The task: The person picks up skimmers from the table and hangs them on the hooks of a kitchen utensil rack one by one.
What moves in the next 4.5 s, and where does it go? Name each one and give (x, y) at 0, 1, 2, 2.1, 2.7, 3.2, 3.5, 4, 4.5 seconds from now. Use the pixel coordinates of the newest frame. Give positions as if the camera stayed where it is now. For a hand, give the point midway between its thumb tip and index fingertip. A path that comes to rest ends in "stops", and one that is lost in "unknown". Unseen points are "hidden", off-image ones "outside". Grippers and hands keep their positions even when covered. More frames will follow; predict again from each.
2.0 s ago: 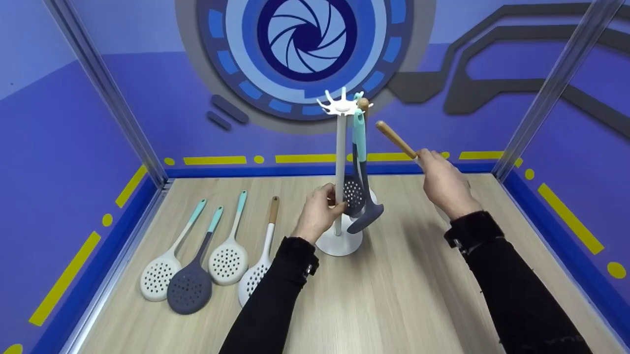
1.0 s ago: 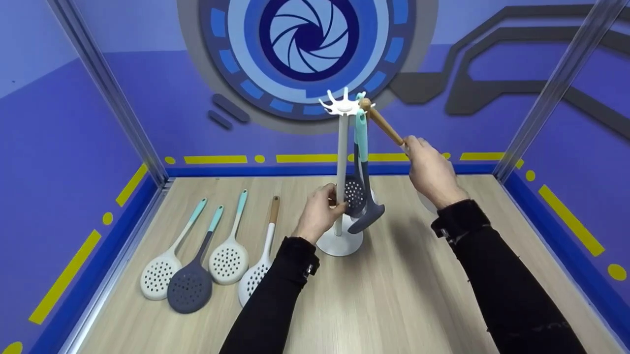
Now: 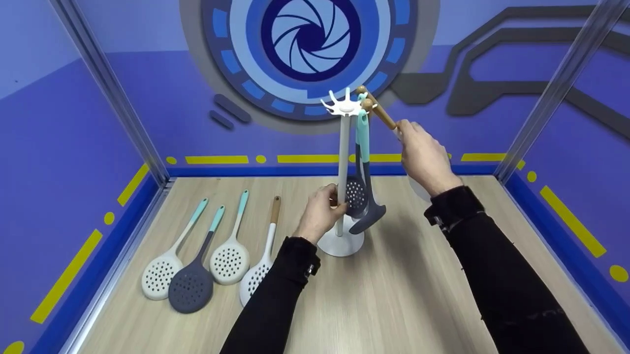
white skimmer with wooden handle: (401, 138) (393, 131) (392, 132) (392, 132) (382, 136) (377, 141) (375, 145) (372, 149) (345, 151)
right hand: (400, 137) (390, 127) (387, 128) (387, 129) (381, 135) (377, 141) (374, 143) (367, 146) (372, 148)

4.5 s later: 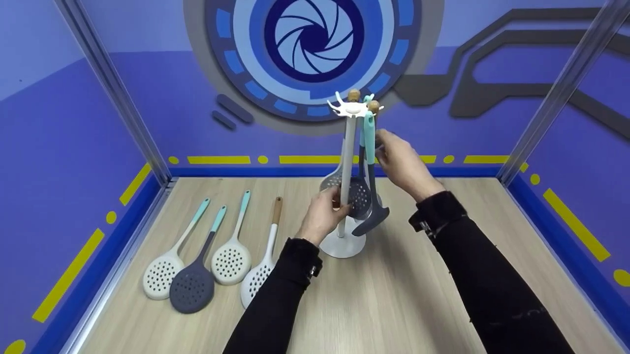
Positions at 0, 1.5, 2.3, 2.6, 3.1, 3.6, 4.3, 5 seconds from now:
white utensil rack: (346, 173) (346, 174) (349, 174) (350, 173) (350, 174) (350, 173) (350, 172) (359, 171)
left hand: (351, 207) (352, 207) (347, 212) (347, 213) (339, 216) (323, 217) (308, 220) (291, 219)
right hand: (376, 150) (381, 179) (360, 196) (355, 195) (351, 188) (352, 189) (352, 184) (360, 184)

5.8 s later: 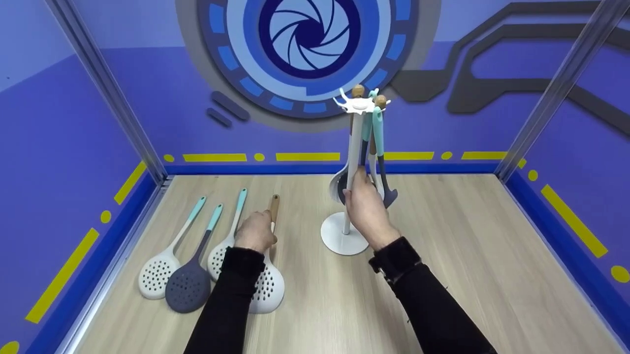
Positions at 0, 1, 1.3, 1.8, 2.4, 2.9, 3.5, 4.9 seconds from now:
white skimmer with wooden handle: (269, 251) (268, 251) (270, 248) (271, 240) (275, 227) (276, 215) (278, 203) (280, 175)
left hand: (276, 233) (275, 239) (278, 236) (281, 228) (285, 217) (286, 206) (287, 194) (287, 175)

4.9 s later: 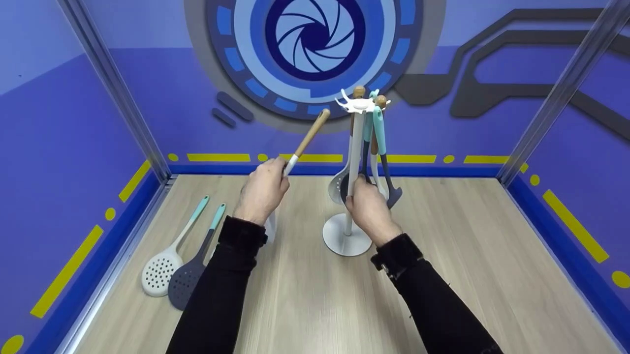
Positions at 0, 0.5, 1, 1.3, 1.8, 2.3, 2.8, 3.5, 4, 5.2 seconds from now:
white skimmer with wooden handle: (285, 174) (284, 167) (287, 159) (288, 155) (291, 149) (293, 148) (295, 148) (300, 152) (305, 154) (315, 159)
left hand: (290, 176) (292, 167) (293, 160) (294, 156) (297, 150) (301, 148) (303, 147) (308, 152) (312, 155) (320, 160)

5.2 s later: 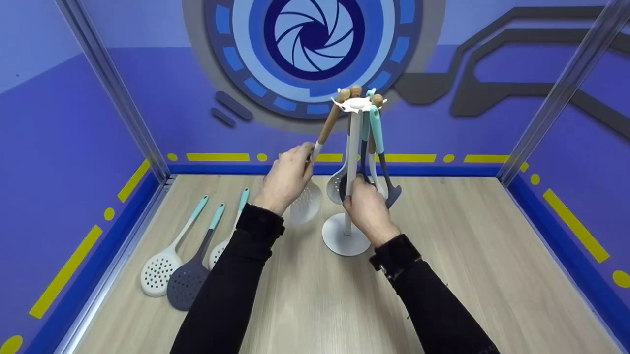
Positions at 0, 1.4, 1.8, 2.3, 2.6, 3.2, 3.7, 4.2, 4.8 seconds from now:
left hand: (318, 159) (318, 168) (312, 175) (297, 183) (289, 185) (280, 189) (269, 195) (260, 204) (252, 214)

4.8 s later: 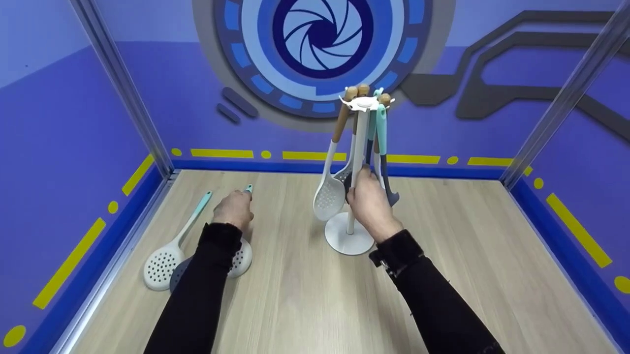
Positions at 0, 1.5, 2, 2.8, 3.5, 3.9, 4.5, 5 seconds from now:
cream skimmer with teal handle: (239, 231) (242, 230) (243, 224) (251, 207) (258, 195) (261, 190) (267, 181) (273, 174)
left hand: (255, 211) (246, 228) (247, 223) (256, 207) (262, 197) (265, 190) (272, 181) (278, 174)

